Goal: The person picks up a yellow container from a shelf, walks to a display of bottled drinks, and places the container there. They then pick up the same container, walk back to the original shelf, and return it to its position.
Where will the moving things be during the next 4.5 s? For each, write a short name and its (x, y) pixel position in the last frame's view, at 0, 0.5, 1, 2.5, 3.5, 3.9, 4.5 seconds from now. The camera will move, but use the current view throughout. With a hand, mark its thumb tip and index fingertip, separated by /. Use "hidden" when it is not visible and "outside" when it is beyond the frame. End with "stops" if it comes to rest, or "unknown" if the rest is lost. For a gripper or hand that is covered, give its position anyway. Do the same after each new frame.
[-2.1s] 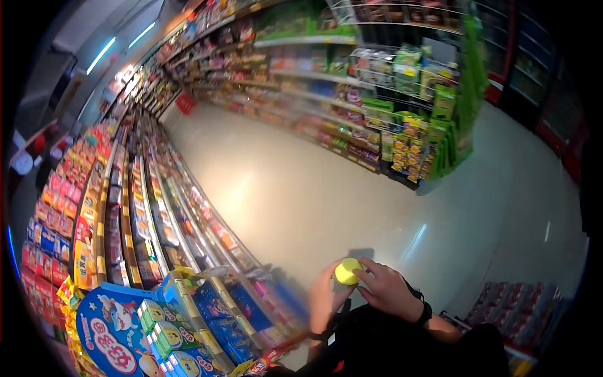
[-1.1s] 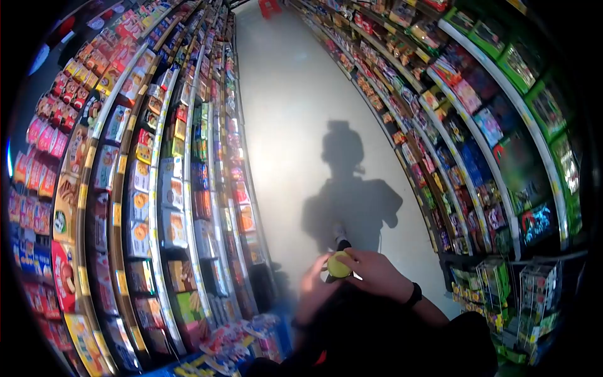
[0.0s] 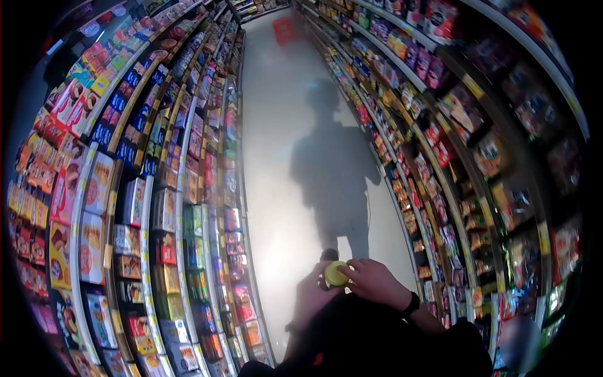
yellow-lidded container: (336, 274) (292, 122) (289, 53) (290, 0) outside stops
left hand: (342, 284)/(334, 263) (295, 124)/(291, 114) (290, 52)/(288, 50) (290, 1)/(290, 1) outside outside (304, 6)/(305, 6)
right hand: (348, 284)/(341, 268) (302, 128)/(298, 120) (295, 56)/(294, 53) outside outside outside (291, 9)/(295, 8)

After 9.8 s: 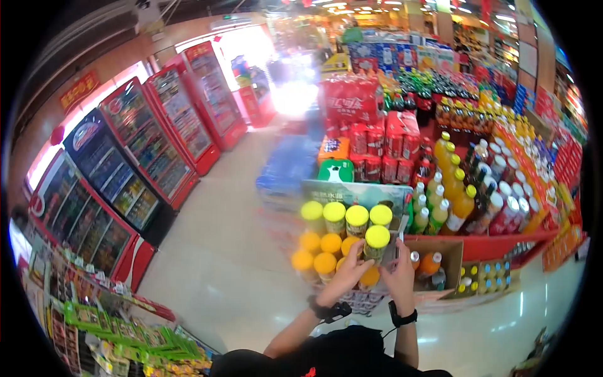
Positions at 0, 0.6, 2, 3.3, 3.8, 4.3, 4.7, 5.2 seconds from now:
yellow-lidded container: (376, 242) (334, 291) hidden hidden hidden hidden hidden hidden
left hand: (372, 262)/(363, 241) (322, 314)/(312, 284) unknown
right hand: (382, 266)/(398, 242) (333, 299)/(342, 279) unknown

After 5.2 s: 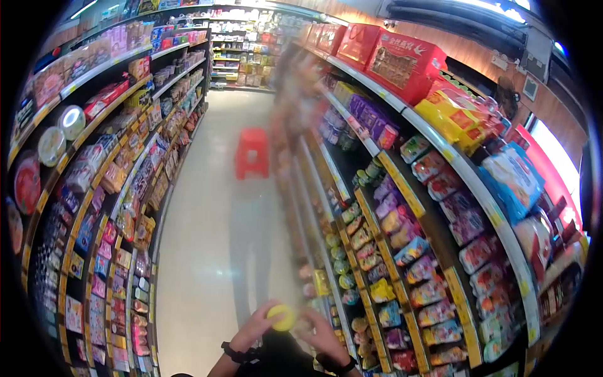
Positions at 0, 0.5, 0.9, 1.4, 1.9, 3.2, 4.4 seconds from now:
yellow-lidded container: (280, 318) (295, 201) (335, 167) hidden hidden hidden hidden
left hand: (284, 314)/(285, 308) (298, 195)/(297, 196) (336, 170)/(336, 164) (350, 170)/(354, 173) (351, 167)/(353, 172) (305, 364)/outside unknown
right hand: (297, 328)/(301, 323) (302, 209)/(306, 196) (331, 175)/(342, 171) (346, 164)/(358, 168) (343, 164)/(355, 167) (259, 346)/(254, 341) unknown

